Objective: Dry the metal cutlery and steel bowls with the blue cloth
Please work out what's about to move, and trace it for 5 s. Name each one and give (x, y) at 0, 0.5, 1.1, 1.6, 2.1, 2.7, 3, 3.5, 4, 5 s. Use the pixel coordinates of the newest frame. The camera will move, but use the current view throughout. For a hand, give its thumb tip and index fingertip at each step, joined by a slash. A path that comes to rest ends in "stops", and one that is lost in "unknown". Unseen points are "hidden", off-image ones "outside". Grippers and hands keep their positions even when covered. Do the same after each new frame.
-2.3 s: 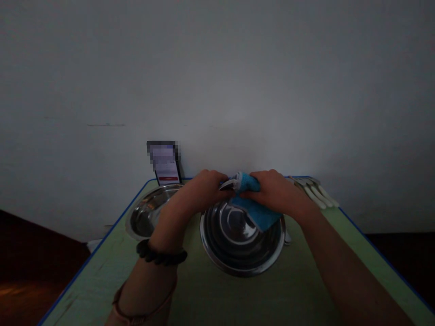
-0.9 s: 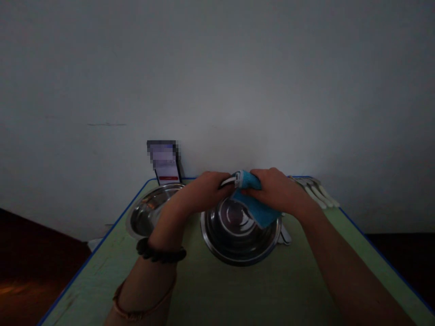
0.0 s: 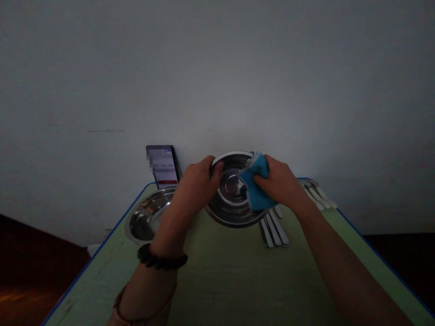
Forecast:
round steel bowl: (237, 188) (233, 173) (237, 203) (231, 173) (236, 201) (232, 168) (234, 183) (228, 156) (233, 180) (229, 171)
blue cloth: (256, 182) (257, 165) (247, 180) (253, 174) (248, 181) (254, 174) (256, 170) (256, 163) (260, 171) (254, 173)
left hand: (223, 166)/(218, 170) (216, 156)/(211, 167) (227, 176)/(221, 189) (217, 166)/(212, 179) (226, 179)/(216, 196) (218, 166)/(215, 174) (225, 168)/(230, 154) (209, 149)/(205, 131) (225, 167)/(229, 150) (215, 158)/(214, 148)
right hand: (256, 175)/(255, 170) (256, 159)/(258, 162) (245, 174)/(248, 174) (250, 172)/(250, 171) (244, 177)/(248, 176) (249, 168)/(248, 169) (250, 167)/(250, 168) (252, 155)/(254, 169) (255, 167)/(253, 168) (250, 169)/(249, 160)

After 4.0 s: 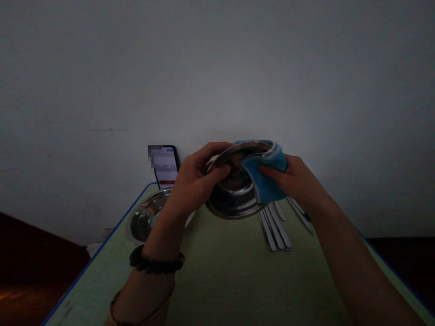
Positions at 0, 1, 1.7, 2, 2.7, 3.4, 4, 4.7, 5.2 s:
round steel bowl: (239, 180) (234, 171) (242, 162) (242, 158) (246, 184) (244, 178) (240, 206) (245, 187) (240, 171)
blue cloth: (266, 172) (259, 174) (274, 155) (271, 161) (263, 164) (269, 169) (253, 187) (266, 174) (264, 166)
left hand: (231, 167)/(235, 149) (219, 157)/(219, 147) (226, 161)/(222, 172) (233, 163)/(227, 176) (230, 168)/(223, 184) (233, 171)/(228, 181) (231, 185)/(225, 199) (233, 177)/(224, 190) (223, 159)/(223, 166)
right hand: (260, 167)/(258, 168) (255, 170)/(254, 160) (269, 148)/(267, 147) (268, 153)/(266, 148) (261, 160)/(261, 156) (265, 167)/(268, 173) (244, 179)/(247, 176) (259, 168)/(256, 162) (263, 154)/(263, 151)

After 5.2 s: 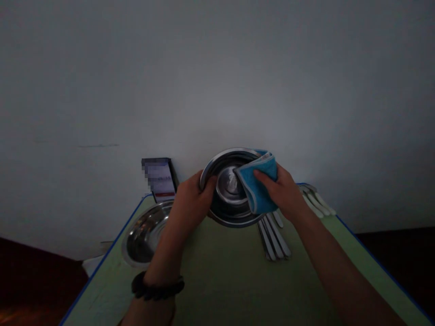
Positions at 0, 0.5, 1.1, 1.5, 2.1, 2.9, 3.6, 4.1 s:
round steel bowl: (235, 187) (244, 209) (234, 176) (244, 211) (243, 206) (232, 168) (227, 194) (229, 183)
blue cloth: (258, 181) (254, 191) (258, 181) (255, 196) (255, 183) (247, 185) (251, 190) (251, 184)
left hand: (217, 178)/(218, 183) (228, 192)/(220, 210) (217, 173)/(218, 172) (230, 193)/(225, 210) (229, 188)/(226, 200) (224, 172)/(216, 160) (206, 187)/(204, 152) (213, 190)/(205, 163)
right hand: (256, 170)/(256, 165) (249, 185)/(243, 180) (256, 171)/(257, 171) (253, 188)/(252, 188) (251, 177)/(253, 176) (248, 179)/(247, 172) (254, 177)/(254, 159) (254, 176)/(256, 162)

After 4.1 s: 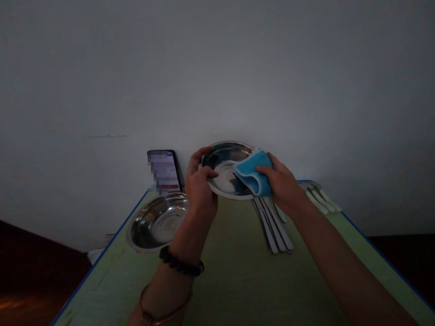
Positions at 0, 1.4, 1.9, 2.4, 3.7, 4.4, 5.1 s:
round steel bowl: (232, 170) (228, 210) (233, 210) (239, 223) (235, 223) (245, 222) (236, 189)
blue cloth: (254, 173) (248, 198) (250, 200) (252, 205) (257, 207) (270, 207) (255, 183)
left hand: (216, 175)/(209, 149) (228, 178)/(232, 165) (230, 173)/(232, 173) (235, 183)/(228, 192) (230, 180)/(217, 195) (233, 179)/(224, 194) (213, 157)/(206, 176)
right hand: (258, 164)/(260, 152) (244, 179)/(250, 176) (244, 179)/(252, 178) (244, 184)/(251, 186) (252, 178)/(254, 180) (258, 179)/(260, 178) (264, 155)/(263, 162)

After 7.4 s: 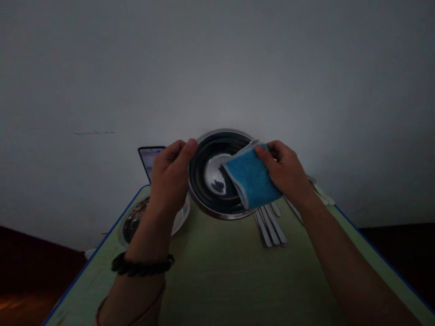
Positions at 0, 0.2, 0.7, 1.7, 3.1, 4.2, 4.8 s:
round steel bowl: (226, 174) (234, 202) (234, 182) (238, 221) (222, 213) (224, 214) (234, 222)
blue cloth: (251, 175) (261, 191) (255, 178) (251, 206) (242, 205) (246, 205) (245, 207)
left hand: (196, 143)/(193, 163) (221, 172)/(210, 186) (215, 159)/(206, 171) (224, 227)/(225, 212) (213, 223)/(208, 210) (213, 220)/(209, 205) (213, 218)/(211, 201)
right hand: (259, 146)/(261, 156) (249, 167)/(254, 167) (252, 155)/(260, 159) (244, 196)/(242, 189) (233, 181)/(239, 181) (241, 184)/(243, 182) (234, 190)/(237, 184)

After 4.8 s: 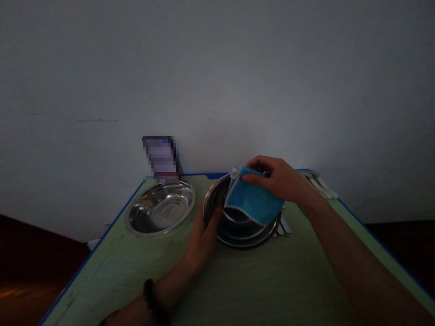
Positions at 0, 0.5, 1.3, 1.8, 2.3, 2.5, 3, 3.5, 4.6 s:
round steel bowl: (241, 210) (246, 216) (248, 216) (237, 204) (249, 223) (247, 221) (236, 211) (252, 217) (251, 204)
blue cloth: (254, 196) (254, 198) (255, 200) (254, 194) (255, 203) (253, 202) (255, 198) (263, 197) (267, 184)
left hand: (220, 207)/(217, 191) (223, 210)/(223, 197) (226, 210)/(225, 196) (218, 206)/(216, 195) (223, 207)/(226, 195) (221, 205)/(223, 192) (207, 201)/(208, 192) (222, 211)/(232, 204) (216, 199)/(213, 182)
right hand: (243, 178)/(245, 173) (244, 184)/(245, 176) (243, 188)/(246, 178) (248, 177)/(254, 173) (238, 191)/(242, 182) (240, 185)/(241, 181) (245, 174)/(248, 176) (252, 175)/(253, 175) (258, 160)/(260, 162)

